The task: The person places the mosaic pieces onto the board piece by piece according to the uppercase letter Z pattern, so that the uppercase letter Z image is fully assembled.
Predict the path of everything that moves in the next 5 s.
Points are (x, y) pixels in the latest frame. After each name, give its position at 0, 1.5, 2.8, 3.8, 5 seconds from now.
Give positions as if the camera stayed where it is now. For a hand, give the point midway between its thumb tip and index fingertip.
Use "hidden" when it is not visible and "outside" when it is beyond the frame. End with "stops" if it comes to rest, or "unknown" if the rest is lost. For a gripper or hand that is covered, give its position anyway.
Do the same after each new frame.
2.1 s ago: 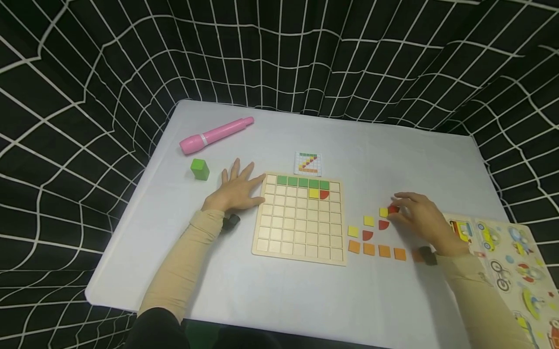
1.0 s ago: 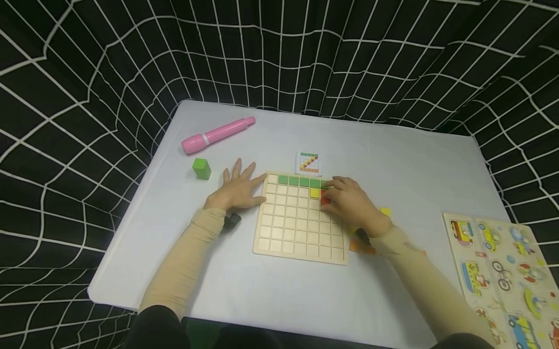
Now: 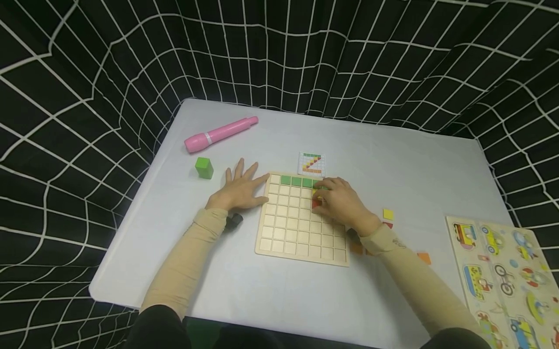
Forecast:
yellow square tile: (388, 213) (388, 213) (384, 208) (326, 201) (306, 202)
right hand: (320, 206) (383, 209) (392, 210) (334, 203) (314, 204)

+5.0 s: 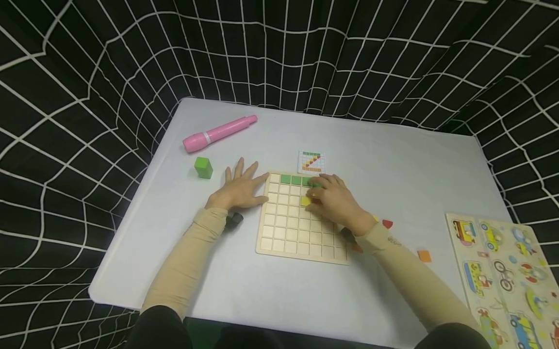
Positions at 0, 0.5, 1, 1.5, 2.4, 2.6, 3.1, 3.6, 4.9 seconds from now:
red quarter-circle tile: (387, 224) hidden hidden hidden (387, 223) (386, 219) (363, 204) (328, 203) (305, 211)
right hand: (314, 202) (333, 199) (362, 202) (387, 217) (389, 228) (387, 223) (365, 208) (331, 206) (314, 214)

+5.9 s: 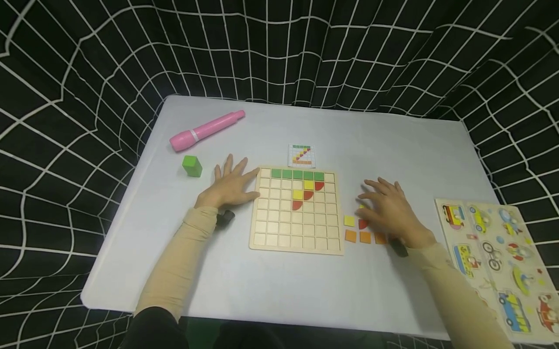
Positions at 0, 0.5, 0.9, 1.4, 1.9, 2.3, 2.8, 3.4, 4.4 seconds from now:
yellow square tile: (364, 210) (364, 210) (354, 202) (312, 200) (288, 204) stops
right hand: (365, 206) (370, 212) (361, 206) (318, 203) (293, 205) (292, 206) (294, 204) (336, 208) (366, 225)

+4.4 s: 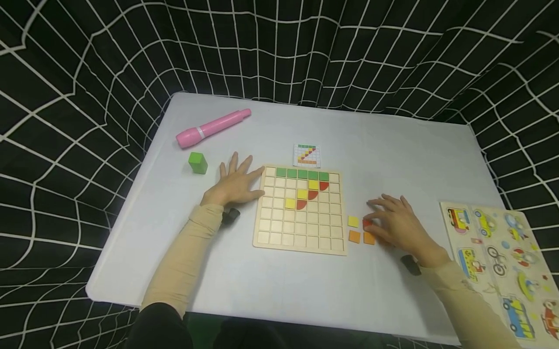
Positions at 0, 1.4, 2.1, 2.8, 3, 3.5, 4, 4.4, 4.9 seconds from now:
red quarter-circle tile: (367, 223) (313, 209) (290, 211) stops
yellow square tile: (353, 221) (353, 221) (353, 221) hidden hidden hidden (353, 221) (353, 216) (340, 207)
right hand: (371, 226) (316, 213) (295, 212) (299, 215) (312, 210) (347, 217) (362, 224) (362, 220) (348, 210)

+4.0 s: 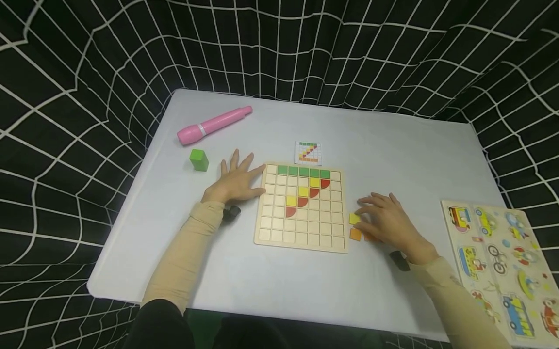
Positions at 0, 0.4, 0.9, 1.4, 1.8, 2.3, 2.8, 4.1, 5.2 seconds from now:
yellow square tile: (354, 219) (354, 215) (341, 205) (301, 204) (282, 207) (278, 211) stops
orange square tile: (355, 235) (355, 235) (355, 235) hidden hidden hidden hidden (355, 234) (336, 220)
right hand: (363, 222) (363, 218) (349, 208) (309, 207) (290, 209) (287, 213) (289, 210) (365, 226) (340, 224)

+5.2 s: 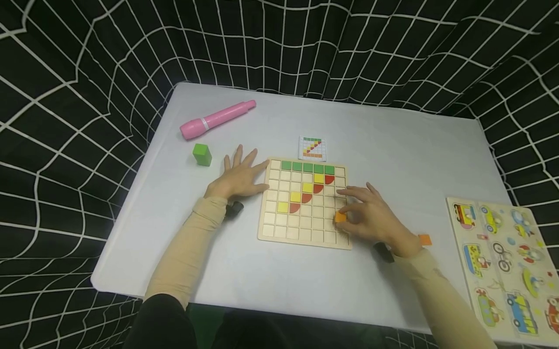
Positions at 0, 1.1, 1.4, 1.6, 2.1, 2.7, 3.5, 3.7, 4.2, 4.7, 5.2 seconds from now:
orange square tile: (341, 217) (285, 216) stops
orange square tile: (374, 232) (374, 232) (374, 232) (374, 232) (374, 232) (375, 232) (376, 232) (375, 231) (375, 228) (360, 222) (331, 216)
right hand: (345, 221) (290, 218) (288, 219) (287, 219) (299, 212) (351, 215) (383, 233) (382, 235) (380, 230) (365, 224) (337, 219)

